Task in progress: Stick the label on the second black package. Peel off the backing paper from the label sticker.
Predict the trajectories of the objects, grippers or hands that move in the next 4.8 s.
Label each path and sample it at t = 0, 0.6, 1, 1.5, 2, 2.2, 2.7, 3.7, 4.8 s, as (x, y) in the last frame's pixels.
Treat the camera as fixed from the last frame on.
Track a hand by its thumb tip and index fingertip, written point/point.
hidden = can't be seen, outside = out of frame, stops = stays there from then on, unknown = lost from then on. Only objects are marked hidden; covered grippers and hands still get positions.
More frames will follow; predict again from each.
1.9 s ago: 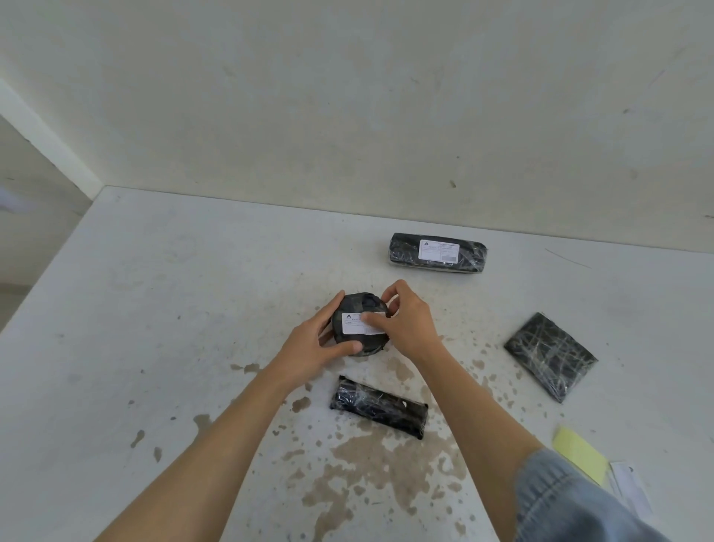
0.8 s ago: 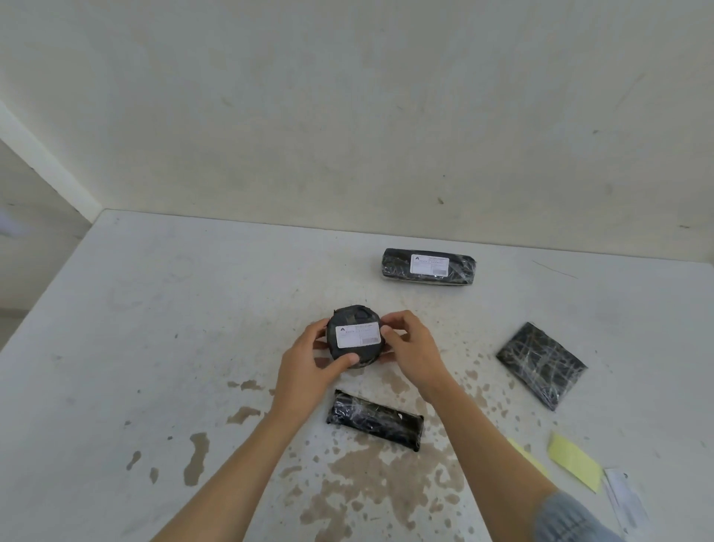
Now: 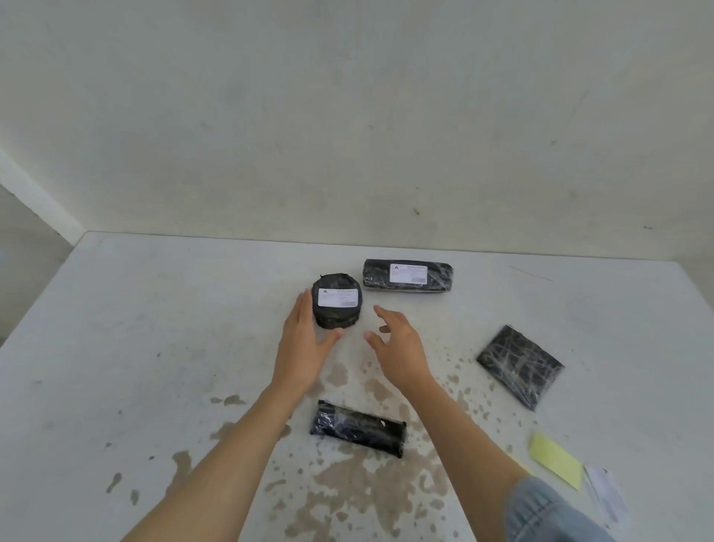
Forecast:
white printed label sticker: (607, 493) (607, 493) (603, 493) (603, 494) (617, 487) (596, 460) (500, 419) (447, 405) (453, 409)
left hand: (342, 327)/(311, 286) (561, 496)/(559, 460) (564, 516)/(531, 486) (589, 482)/(583, 453) (591, 475)/(588, 463) (574, 450)/(575, 439) (492, 412)/(489, 393) (441, 396)/(446, 380) (445, 395)/(450, 381)
right hand: (369, 329)/(377, 303) (607, 488)/(611, 469) (609, 506)/(606, 473) (603, 505)/(600, 471) (607, 494)/(613, 462) (588, 476)/(586, 450) (502, 428)/(491, 411) (447, 405)/(441, 395) (454, 398)/(447, 394)

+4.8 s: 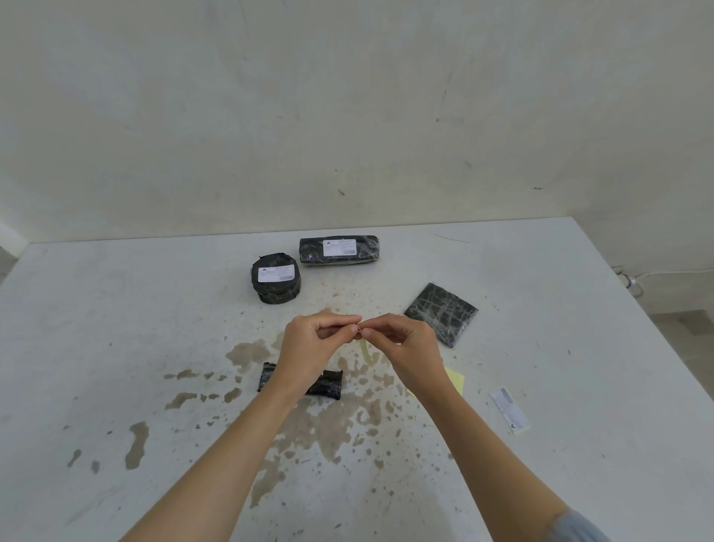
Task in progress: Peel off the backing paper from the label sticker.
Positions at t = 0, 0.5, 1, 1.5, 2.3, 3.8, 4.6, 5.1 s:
white printed label sticker: (363, 340) (355, 334) (356, 340) (353, 338) (345, 330) (344, 335) stops
yellow backing paper: (365, 350) (361, 351) (357, 353) (356, 352) (341, 329) (340, 342) (339, 347) (342, 348)
left hand: (356, 329)/(360, 318) (352, 329)/(354, 320) (351, 330)/(351, 321) (347, 328)/(343, 322) (342, 330)/(335, 324) (345, 333)/(332, 324) (340, 327)/(341, 323) (333, 320)/(336, 318)
right hand: (363, 331)/(357, 328) (358, 335)/(352, 328) (357, 332)/(352, 330) (355, 334)/(350, 332) (350, 332)/(346, 329) (352, 329)/(343, 326) (348, 328)/(341, 322) (343, 326)/(337, 318)

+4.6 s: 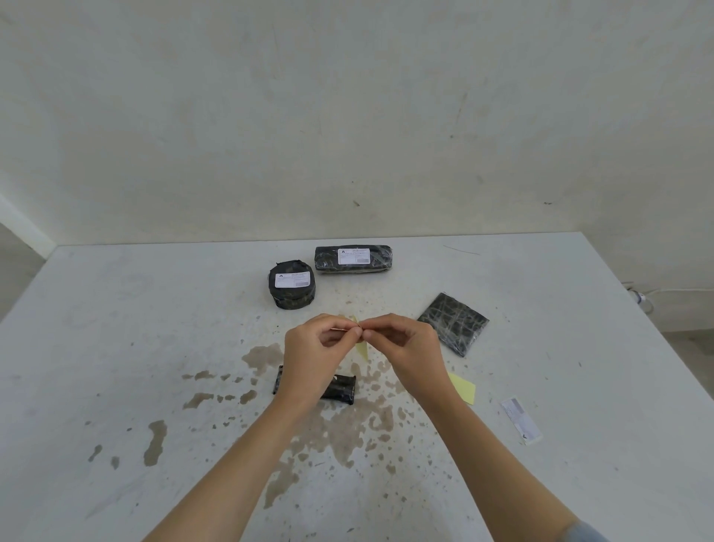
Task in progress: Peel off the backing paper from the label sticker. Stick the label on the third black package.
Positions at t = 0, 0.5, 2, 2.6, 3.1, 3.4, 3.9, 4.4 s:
white printed label sticker: (361, 341) (362, 341) (359, 344) (374, 329) (366, 343) (350, 353) (319, 353) (320, 378)
yellow backing paper: (361, 348) (366, 348) (357, 352) (352, 335) (270, 352) (267, 362) stops
left hand: (358, 331)/(359, 327) (351, 324)/(354, 323) (352, 331)/(354, 335) (336, 341)/(341, 344) (254, 355)/(258, 361) (251, 379)/(245, 375) (316, 345)/(316, 336) (325, 371)/(319, 336)
right hand: (365, 333)/(359, 326) (360, 330)/(355, 322) (361, 328)/(355, 330) (391, 326)/(383, 326) (385, 337)/(380, 338) (350, 344)/(345, 347) (333, 361)/(337, 347) (326, 354)/(323, 349)

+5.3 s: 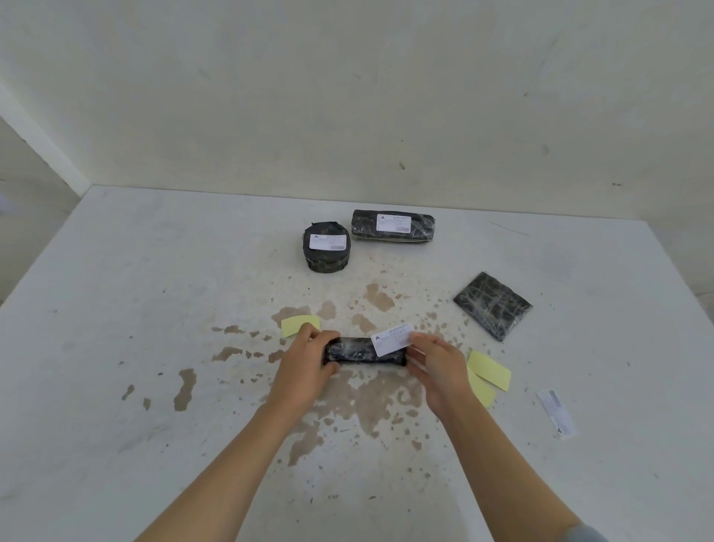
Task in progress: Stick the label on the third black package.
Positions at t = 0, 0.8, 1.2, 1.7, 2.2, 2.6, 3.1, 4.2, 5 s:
narrow flat black package: (364, 351) (378, 338) stops
left hand: (340, 360)/(340, 329) (349, 352)/(358, 320) (348, 354)/(357, 321) (344, 359)/(354, 327) (342, 370)/(354, 334) (369, 340)/(356, 325) (369, 335)/(356, 323) (361, 347)/(357, 320) (359, 348)/(356, 321)
right hand: (411, 336)/(411, 339) (399, 337)/(399, 333) (400, 338)/(398, 334) (399, 339)/(399, 337) (398, 337)/(400, 336) (399, 337)/(400, 336) (399, 338)/(404, 341) (386, 324)/(418, 334) (372, 339)/(416, 332)

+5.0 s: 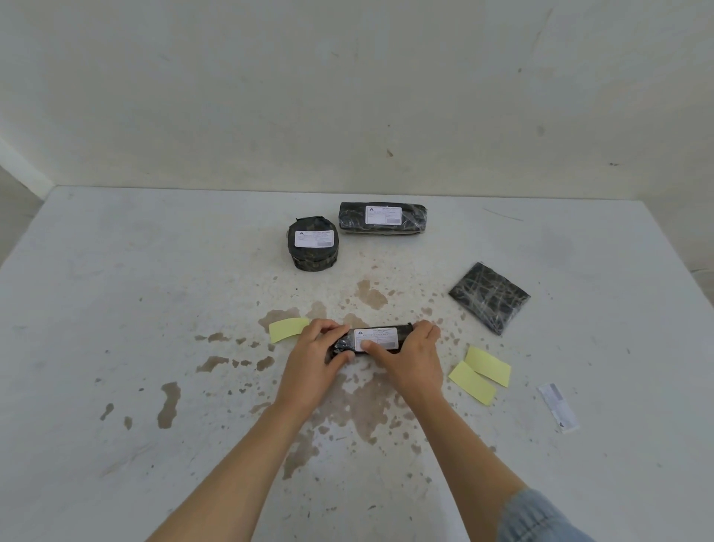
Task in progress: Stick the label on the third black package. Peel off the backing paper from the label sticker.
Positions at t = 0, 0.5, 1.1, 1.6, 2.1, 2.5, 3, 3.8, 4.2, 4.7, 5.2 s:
narrow flat black package: (371, 340) (372, 340) (373, 327) (376, 257) stops
square flat black package: (489, 297) (489, 297) (489, 297) (489, 297) (489, 297) (489, 297) (515, 318) (538, 350) stops
white printed label sticker: (376, 339) (376, 340) (376, 327) (380, 255) stops
white printed label sticker: (558, 407) (558, 407) (558, 407) (558, 407) (558, 407) (558, 407) (554, 391) (558, 397) (562, 394) (543, 327) (540, 332)
left hand: (352, 351)/(347, 322) (352, 351)/(347, 321) (349, 327)/(353, 297) (350, 313)/(347, 299) (412, 330)/(398, 312) (509, 333)/(498, 302) (525, 354)/(514, 331) (547, 397)/(537, 376) (555, 382)/(558, 377) (545, 316)/(552, 300) (553, 321)/(547, 307)
right hand: (366, 340)/(411, 330) (399, 325)/(410, 334) (384, 338)/(383, 311) (394, 267)/(389, 242) (501, 305)/(508, 290) (551, 404)/(548, 368) (556, 398)/(550, 364) (570, 411)/(562, 379) (565, 402)/(562, 379) (568, 317)/(552, 324) (564, 320)/(553, 323)

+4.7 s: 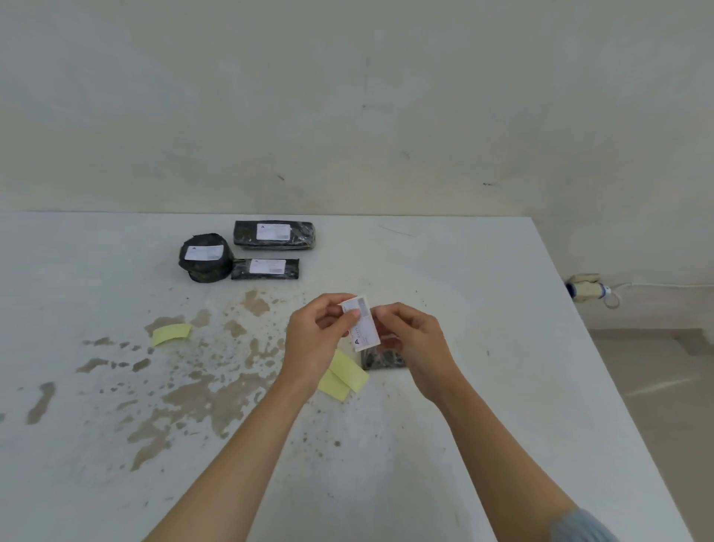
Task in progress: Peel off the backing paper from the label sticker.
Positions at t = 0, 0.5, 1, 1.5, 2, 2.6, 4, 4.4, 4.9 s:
white printed label sticker: (360, 323) (356, 328) (361, 329) (364, 335) (364, 334) (362, 338) stops
left hand: (356, 312)/(357, 298) (358, 316)/(354, 304) (364, 316)/(364, 305) (367, 321)/(368, 311) (368, 320)/(369, 311) (367, 325)/(369, 317) (355, 324)/(358, 323) (364, 327)/(363, 319) (365, 328)/(365, 319)
right hand: (376, 313)/(365, 320) (372, 316)/(359, 318) (378, 317)/(364, 320) (379, 319)/(368, 323) (381, 320)/(370, 323) (377, 324)/(368, 327) (366, 328)/(359, 328) (371, 319)/(363, 322) (372, 318)/(363, 324)

